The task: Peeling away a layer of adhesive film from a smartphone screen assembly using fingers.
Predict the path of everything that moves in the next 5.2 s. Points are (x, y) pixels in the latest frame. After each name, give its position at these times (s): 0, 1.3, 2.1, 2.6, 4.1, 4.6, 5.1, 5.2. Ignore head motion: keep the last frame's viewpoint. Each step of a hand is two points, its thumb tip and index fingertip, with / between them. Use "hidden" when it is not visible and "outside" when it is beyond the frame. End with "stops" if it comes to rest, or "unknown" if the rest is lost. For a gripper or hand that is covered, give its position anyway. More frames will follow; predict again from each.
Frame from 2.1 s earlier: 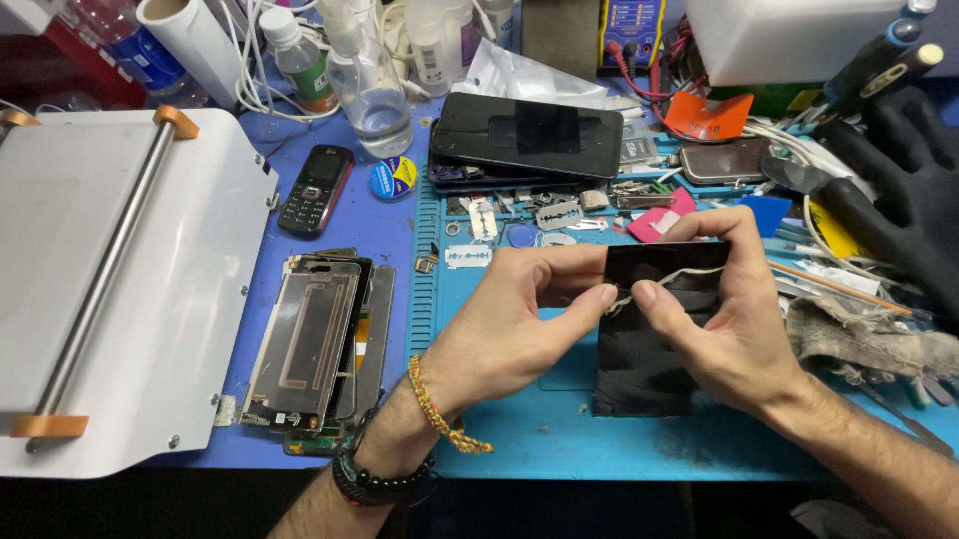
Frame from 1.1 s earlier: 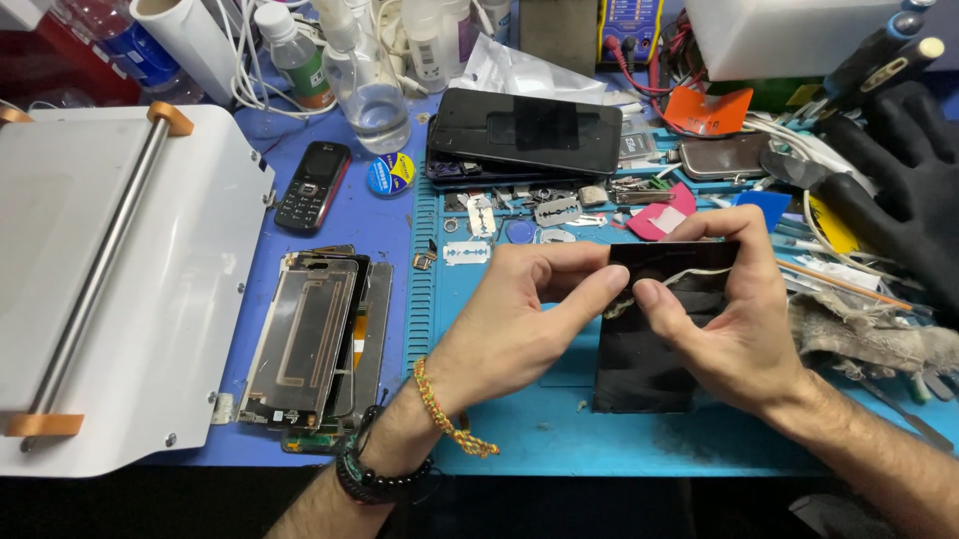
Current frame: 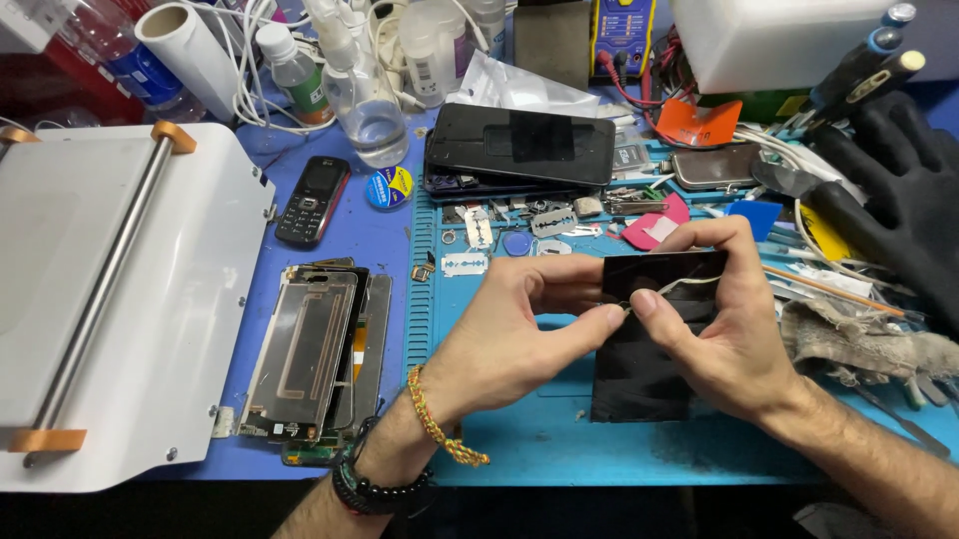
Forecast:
right hand: (641, 297)/(675, 249) (644, 297)/(675, 251) (642, 295)/(675, 250) (670, 300)/(684, 256) (657, 306)/(674, 255) (670, 280)/(677, 257) (663, 281)/(678, 258) (676, 281)/(680, 260)

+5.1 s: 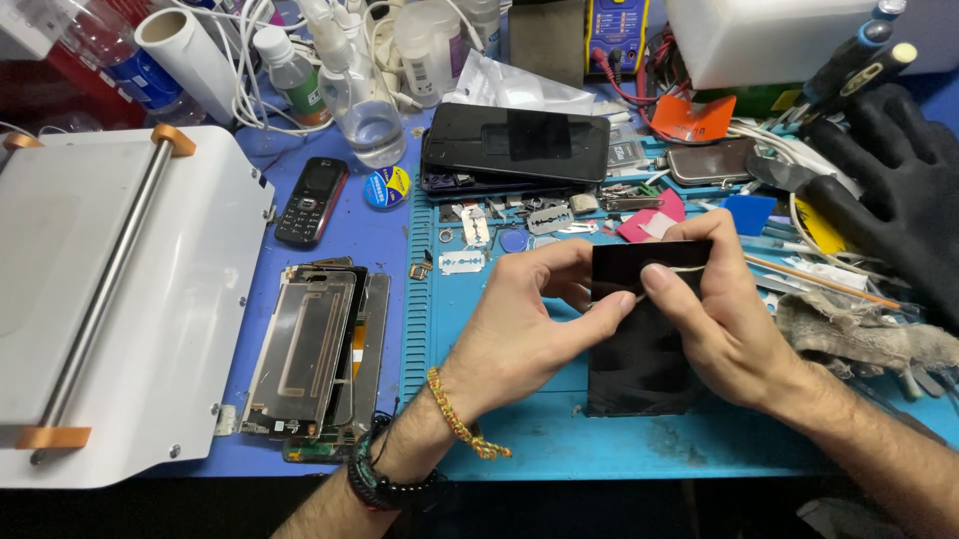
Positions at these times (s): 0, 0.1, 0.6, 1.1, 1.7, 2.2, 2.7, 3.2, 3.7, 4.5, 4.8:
right hand: (659, 274)/(673, 251) (671, 274)/(675, 254) (664, 272)/(672, 254) (734, 240)/(673, 219) (691, 273)/(661, 271) (691, 269)/(646, 249) (708, 258)/(702, 299) (718, 263)/(703, 291) (728, 263)/(701, 306) (704, 265)/(702, 285) (711, 280)/(694, 273)

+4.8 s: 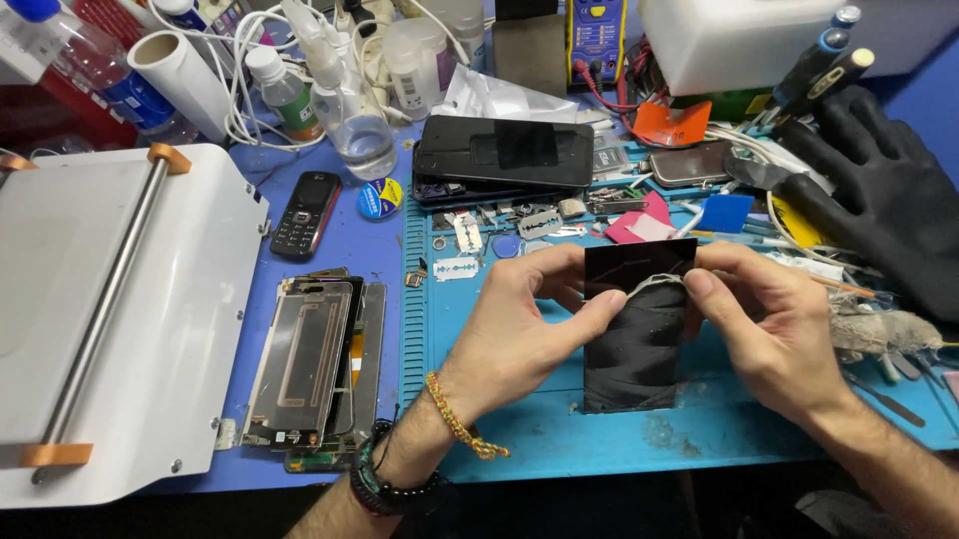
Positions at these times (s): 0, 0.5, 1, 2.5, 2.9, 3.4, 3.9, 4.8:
right hand: (695, 278)/(678, 272) (682, 279)/(673, 270) (691, 273)/(693, 297) (688, 298)/(669, 292) (696, 287)/(690, 311) (699, 286)/(703, 324) (701, 287)/(703, 325) (675, 288)/(670, 289)

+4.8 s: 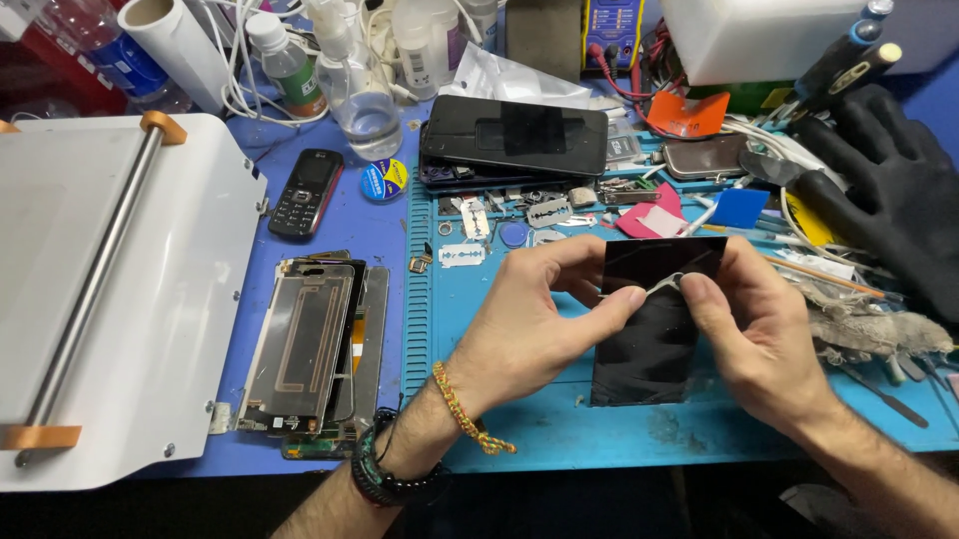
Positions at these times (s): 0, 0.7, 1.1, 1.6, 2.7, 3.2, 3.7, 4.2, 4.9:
right hand: (692, 281)/(687, 282) (685, 282)/(680, 276) (681, 272)/(666, 256) (687, 266)/(664, 259) (676, 281)/(660, 257) (669, 298)/(665, 251) (684, 290)/(663, 256) (694, 274)/(700, 292) (693, 286)/(688, 283)

